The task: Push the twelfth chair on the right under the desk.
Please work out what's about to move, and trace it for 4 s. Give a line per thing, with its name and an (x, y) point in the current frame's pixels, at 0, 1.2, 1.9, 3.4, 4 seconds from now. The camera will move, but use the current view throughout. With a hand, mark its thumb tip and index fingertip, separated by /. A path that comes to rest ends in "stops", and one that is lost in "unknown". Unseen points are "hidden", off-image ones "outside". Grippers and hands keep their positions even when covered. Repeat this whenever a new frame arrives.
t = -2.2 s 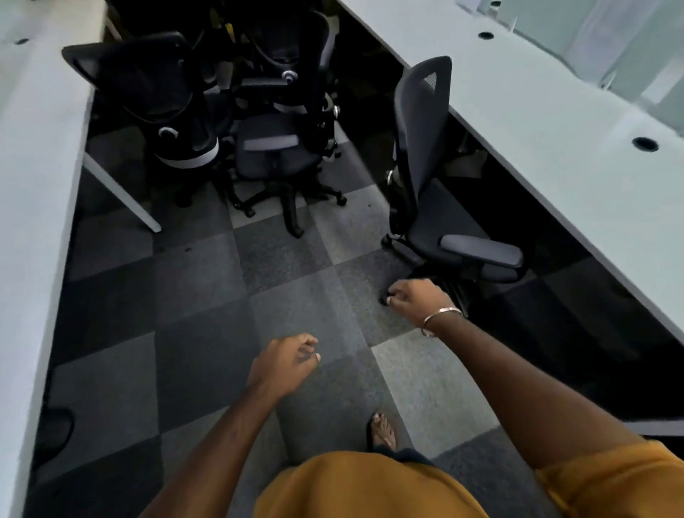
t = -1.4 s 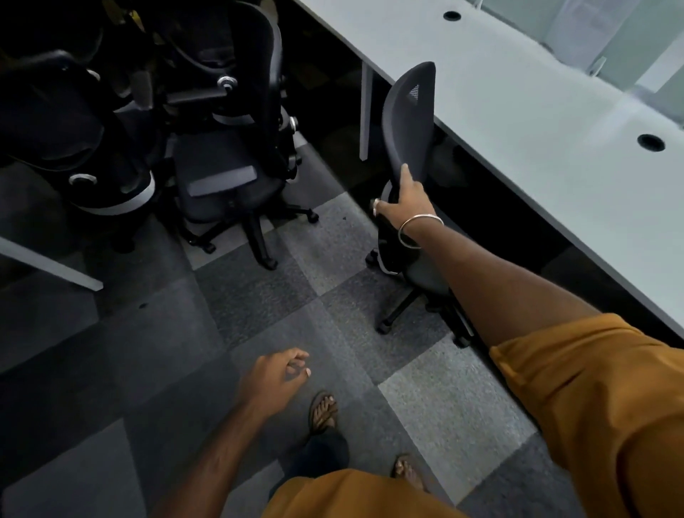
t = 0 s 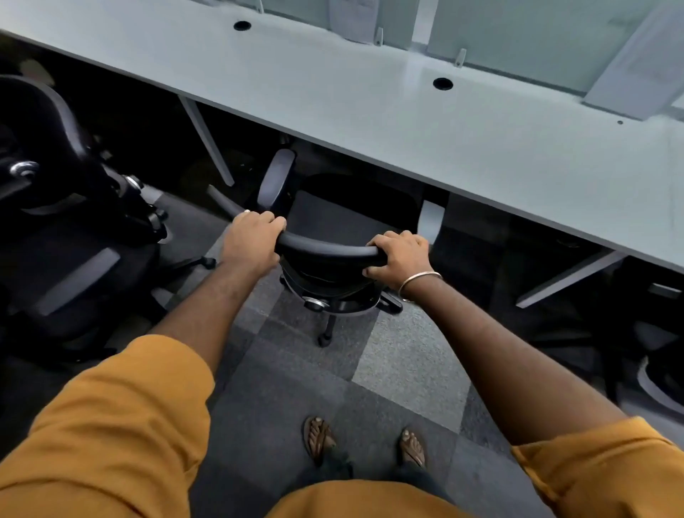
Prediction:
black mesh-back office chair: (333, 254) (413, 331) (512, 485) outside outside
left hand: (273, 254)/(278, 232) (379, 437)/(392, 410) outside outside outside
right hand: (362, 272)/(368, 250) (474, 396)/(443, 369) outside outside outside

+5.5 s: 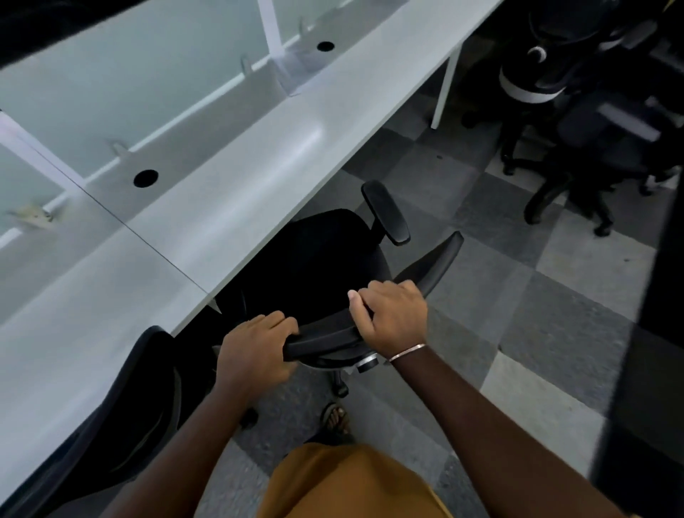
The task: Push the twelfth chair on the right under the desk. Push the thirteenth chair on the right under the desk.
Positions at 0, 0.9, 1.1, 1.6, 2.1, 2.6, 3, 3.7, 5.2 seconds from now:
black mesh-back office chair: (326, 299) (337, 267) (331, 264) (307, 262) (316, 260) (327, 246) (292, 247) (292, 247) hidden
left hand: (294, 364)/(293, 342) (342, 264)/(326, 248) (340, 244)/(322, 232) (295, 223)/(278, 212) (289, 230)/(275, 221) (300, 221)/(288, 205) (362, 199)/(362, 153) (496, 167)/(494, 151) (648, 77)/(650, 76)
right hand: (358, 287)/(373, 314) (369, 178)/(380, 193) (358, 163)/(370, 176) (315, 148)/(324, 159) (318, 155)/(324, 166) (339, 174)/(331, 155) (401, 214)/(411, 196) (537, 195)/(544, 194) outside

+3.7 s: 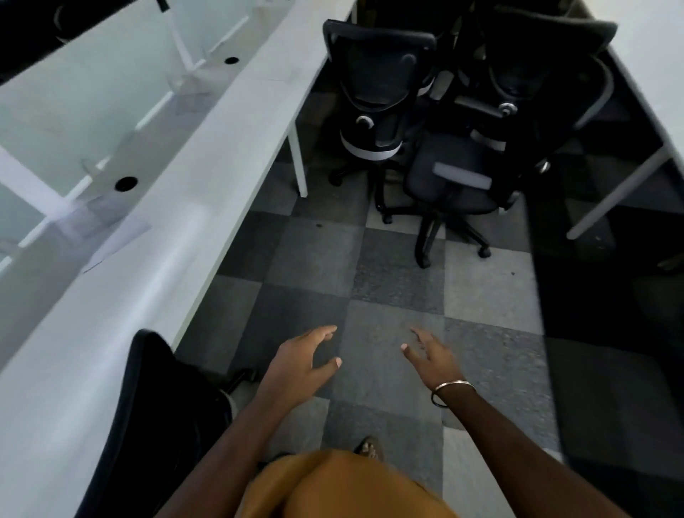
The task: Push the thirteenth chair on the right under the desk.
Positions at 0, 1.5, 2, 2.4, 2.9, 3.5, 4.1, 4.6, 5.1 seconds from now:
black mesh-back office chair: (492, 160) (492, 160) (495, 158) (492, 171) (472, 181) (458, 194) (443, 222) (437, 249) (433, 290)
left hand: (338, 359)/(332, 327) (459, 162)/(461, 157) (510, 142)/(506, 143) (519, 130)/(510, 115) (493, 138)/(497, 127) (468, 161)/(472, 147) (451, 200)/(453, 187) (456, 248)/(456, 232) (462, 323)/(461, 304)
right hand: (402, 348)/(410, 332) (553, 137)/(571, 136) (591, 103)/(583, 118) (536, 137)/(531, 150) (553, 144)/(547, 127) (516, 164)/(518, 157) (501, 207)/(502, 197) (517, 250)/(511, 238) (527, 322)/(522, 312)

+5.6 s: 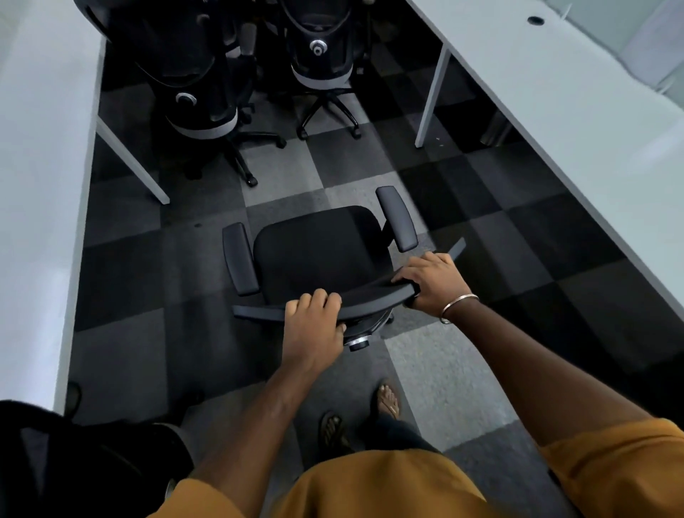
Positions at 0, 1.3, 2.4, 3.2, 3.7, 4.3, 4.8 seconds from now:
black mesh-back office chair: (331, 278) (413, 397) (495, 353) (548, 323) (578, 317) (644, 349) (640, 347)
left hand: (345, 324)/(337, 305) outside (458, 372)/(478, 363) (527, 285)/(548, 284) (574, 268)/(600, 272) outside (671, 335)/outside
right hand: (401, 295)/(395, 284) outside/(546, 504) (550, 456)/(557, 431) (586, 350)/(610, 351) (641, 330)/(656, 332) outside outside

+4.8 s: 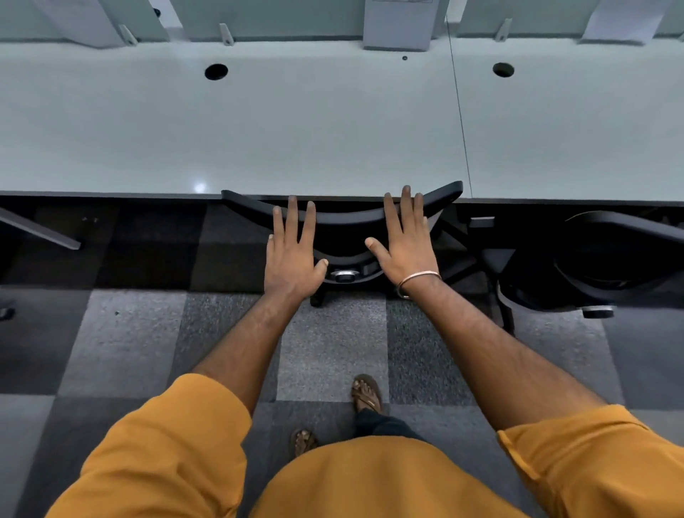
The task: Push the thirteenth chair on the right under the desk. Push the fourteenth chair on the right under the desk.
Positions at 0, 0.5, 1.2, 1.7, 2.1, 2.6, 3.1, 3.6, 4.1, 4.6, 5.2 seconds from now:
left hand: (324, 262)/(307, 205) (286, 336)/(275, 304) outside outside outside outside outside outside outside outside outside
right hand: (370, 239)/(391, 197) (330, 302)/(322, 258) (130, 460)/(86, 426) outside outside outside outside outside outside outside outside

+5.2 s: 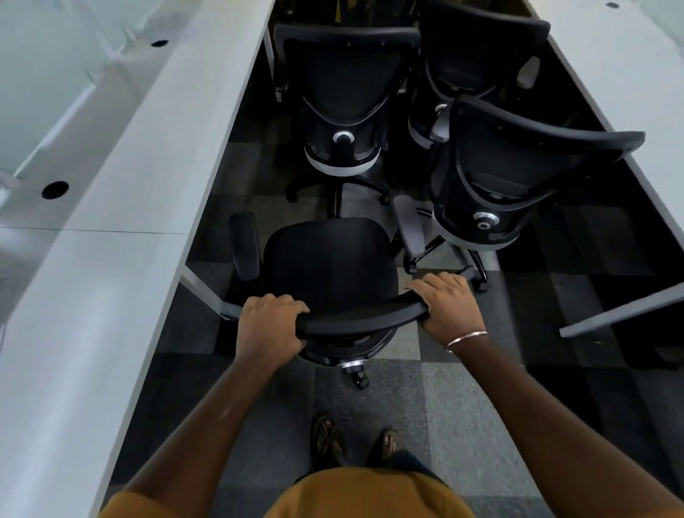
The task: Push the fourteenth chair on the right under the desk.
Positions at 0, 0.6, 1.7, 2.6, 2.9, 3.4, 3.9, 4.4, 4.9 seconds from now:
black mesh-back office chair: (337, 301) (349, 327) (358, 432) outside outside outside outside outside outside
left hand: (306, 335)/(307, 310) (311, 402)/(316, 375) outside outside outside outside outside outside outside
right hand: (420, 311)/(409, 289) (448, 380)/(435, 356) outside outside outside unknown

